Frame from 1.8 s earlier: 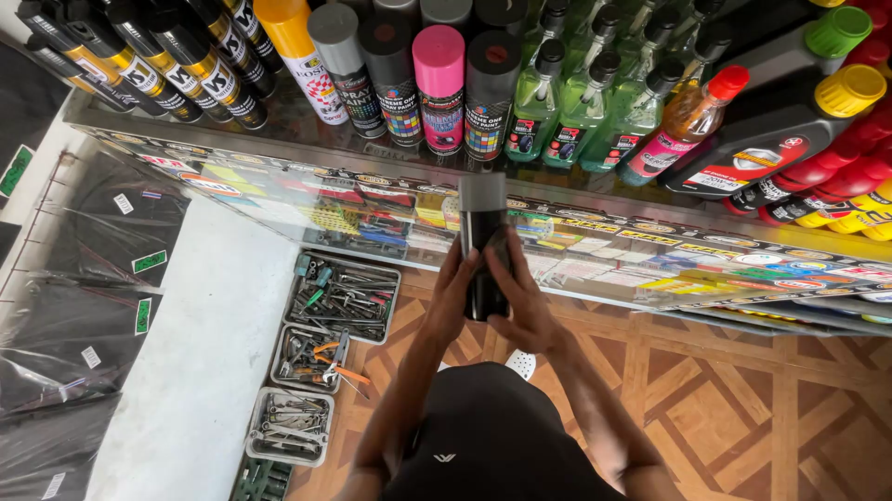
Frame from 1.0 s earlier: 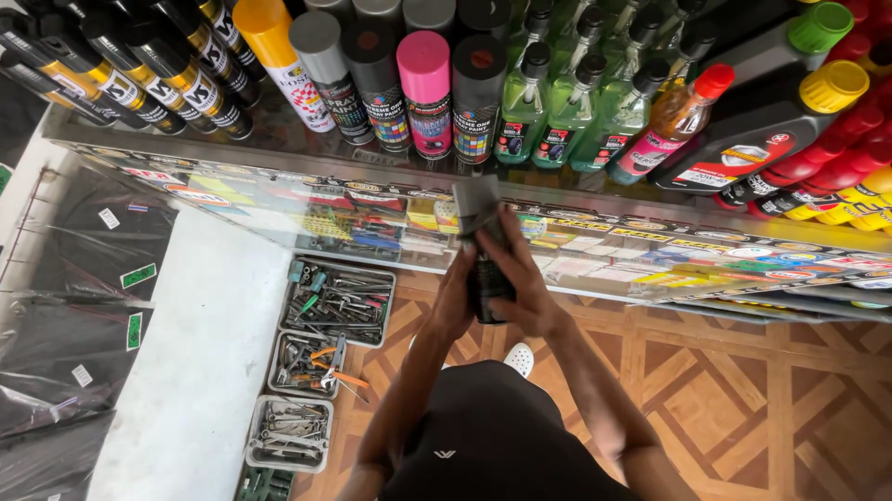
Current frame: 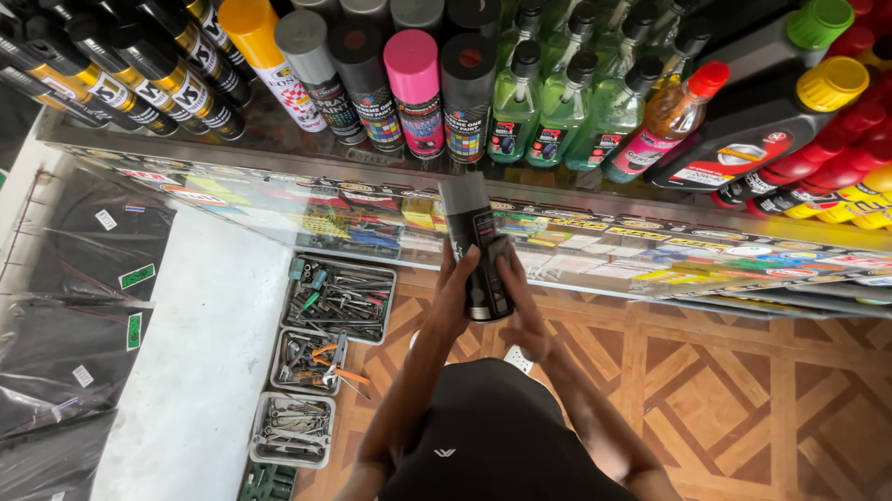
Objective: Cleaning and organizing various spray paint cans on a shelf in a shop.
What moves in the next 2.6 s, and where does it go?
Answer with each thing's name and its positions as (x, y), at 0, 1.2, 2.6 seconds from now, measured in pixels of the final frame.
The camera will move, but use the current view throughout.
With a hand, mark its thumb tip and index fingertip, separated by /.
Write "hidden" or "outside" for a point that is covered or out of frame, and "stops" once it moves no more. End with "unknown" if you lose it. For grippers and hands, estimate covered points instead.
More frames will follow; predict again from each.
black spray can with gray cap: (475, 246) (495, 263) (467, 228)
small dark wiping cloth: (502, 259) (526, 258) (516, 233)
left hand: (479, 243)/(464, 224) (526, 294)/(498, 253) (506, 257)/(475, 223)
right hand: (491, 338)/(494, 257) (520, 304)/(528, 224) (512, 259)/(521, 220)

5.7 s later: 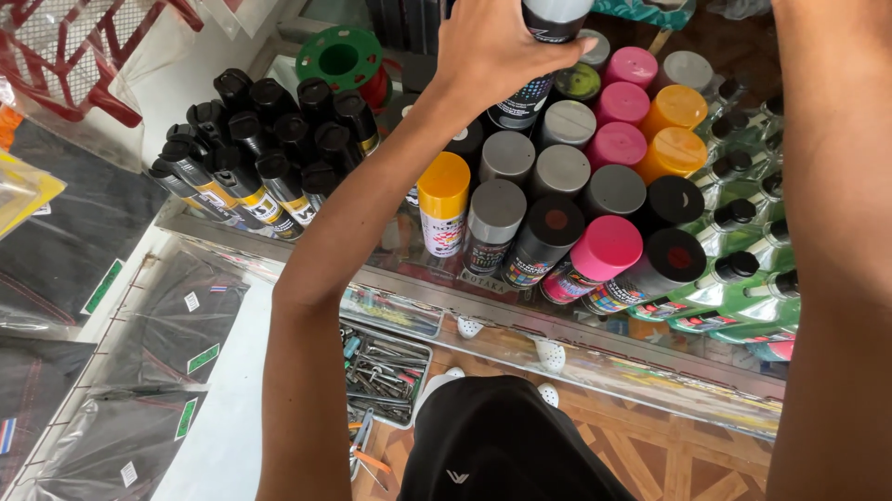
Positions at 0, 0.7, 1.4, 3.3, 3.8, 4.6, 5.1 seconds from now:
black spray can with gray cap: (537, 58) (527, 60) (519, 117) (517, 126) hidden hidden hidden
black spray can with black cap: hidden hidden hidden hidden (535, 99) (410, 491) (603, 499)
left hand: (583, 45)/outside (553, 88)/(518, 34) (509, 114)/(504, 74) unknown

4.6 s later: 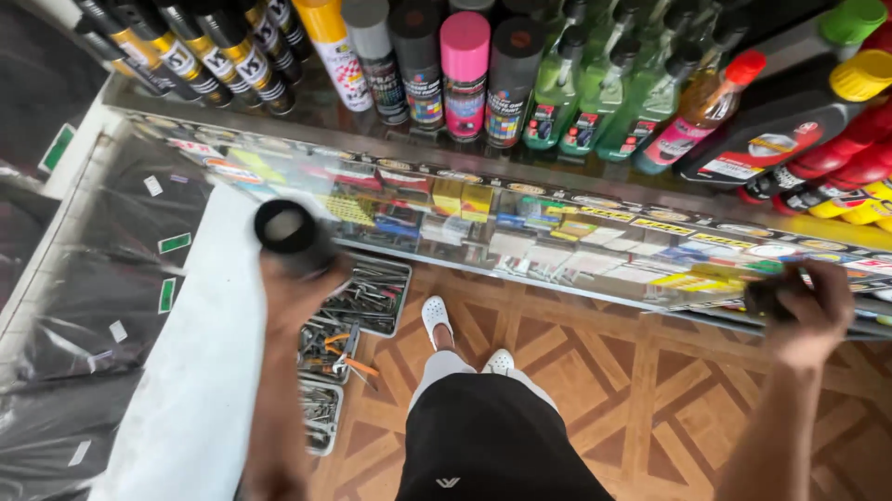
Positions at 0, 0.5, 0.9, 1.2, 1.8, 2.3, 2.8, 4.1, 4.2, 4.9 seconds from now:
black spray can with black cap: (297, 242) (463, 253) (439, 230) (413, 221) (399, 216) (432, 213) (417, 215) (411, 227) (397, 220) (424, 240)
small dark wiping cloth: (771, 296) (493, 253) (466, 262) (436, 280) (432, 275) hidden hidden (417, 280) (408, 299) hidden
left hand: (348, 258)/(332, 242) (487, 244)/(465, 227) (450, 238)/(436, 217) (404, 212)/(412, 187) (397, 215)/(391, 187) (436, 248)/(421, 197) (426, 239)/(412, 195) (414, 234)/(412, 214) (402, 237)/(400, 213) (411, 245)/(416, 220)
right hand: (778, 293)/(790, 265) (507, 268)/(496, 238) (436, 290)/(466, 224) (412, 297)/(446, 229) (398, 297)/(437, 234) (408, 290)/(458, 209) (414, 298)/(436, 222) (395, 322)/(408, 246) (399, 341)/(413, 267) (425, 322)/(458, 239)

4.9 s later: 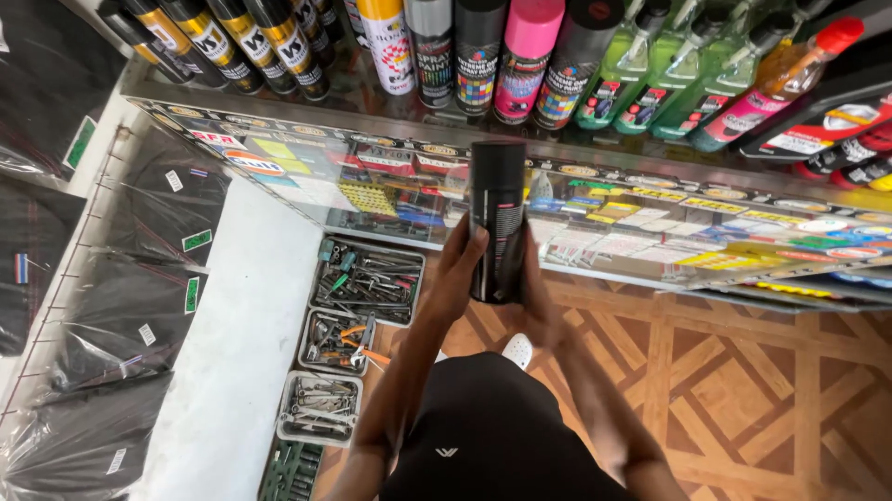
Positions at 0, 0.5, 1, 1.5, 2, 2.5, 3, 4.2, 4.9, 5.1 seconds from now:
black spray can with black cap: (498, 221) (503, 230) (490, 221) (484, 219) (505, 233) (522, 239) (469, 225) (469, 207) (524, 252) (514, 237)
small dark wiping cloth: hidden hidden (507, 282) (505, 286) (532, 226) (550, 223) (516, 281) (516, 292) (504, 213) (547, 214)
left hand: (487, 227)/(481, 202) (495, 238)/(495, 212) (486, 230)/(482, 203) (495, 223)/(480, 196) (513, 230)/(501, 202) (500, 239)/(517, 222) (510, 239)/(472, 215) (507, 226)/(477, 199) (529, 284)/(497, 232) (527, 270)/(488, 228)
right hand: (503, 306)/(535, 220) (492, 308)/(532, 230) (489, 309)/(519, 234) (489, 323)/(517, 250) (487, 302)/(529, 215) (507, 285)/(550, 206) (524, 289)/(512, 250) (539, 296)/(525, 265) (556, 222)/(532, 184) (511, 275)/(535, 201)

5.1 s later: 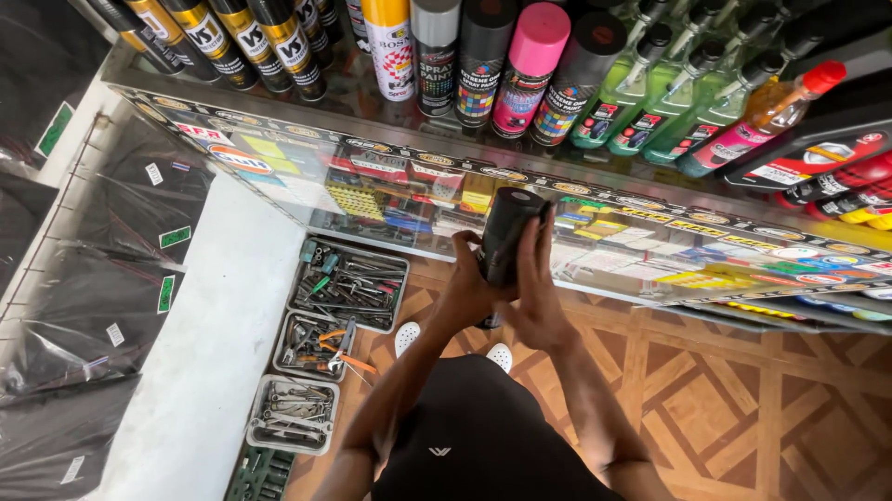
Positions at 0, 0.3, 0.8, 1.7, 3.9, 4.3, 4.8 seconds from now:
black spray can with black cap: (507, 250) (498, 255) (443, 217) (409, 95) outside outside outside
small dark wiping cloth: (541, 230) (517, 227) (491, 203) (419, 197) hidden hidden hidden
left hand: (519, 284)/(481, 241) (512, 297)/(478, 246) (461, 240)/(439, 195) (416, 141)/(413, 62) outside outside outside
right hand: (503, 289)/(530, 217) (502, 249)/(495, 207) (485, 226)/(491, 189) (446, 195)/(438, 179) outside outside outside

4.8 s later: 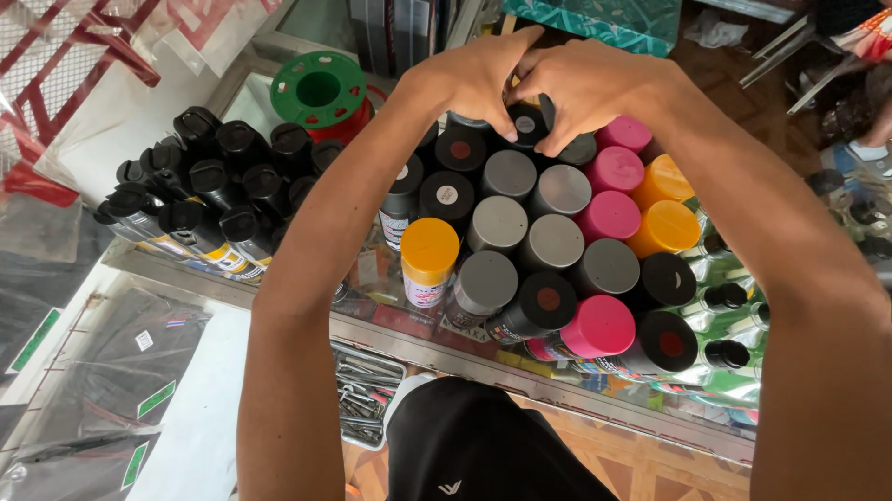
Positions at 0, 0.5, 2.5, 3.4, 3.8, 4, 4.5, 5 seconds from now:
white spray can with yellow cap: hidden (526, 104) (638, 177) (561, 429) (507, 428) (498, 454) (457, 464) (462, 486)
small dark wiping cloth: hidden hidden hidden (588, 457) (538, 485) hidden hidden hidden
left hand: (503, 139)/(540, 58) (499, 142)/(531, 53) (672, 226)/(661, 135) (573, 441)/(550, 396) (532, 457)/(490, 387) (506, 468)/(488, 409) (472, 491)/(454, 424) outside/(469, 461)

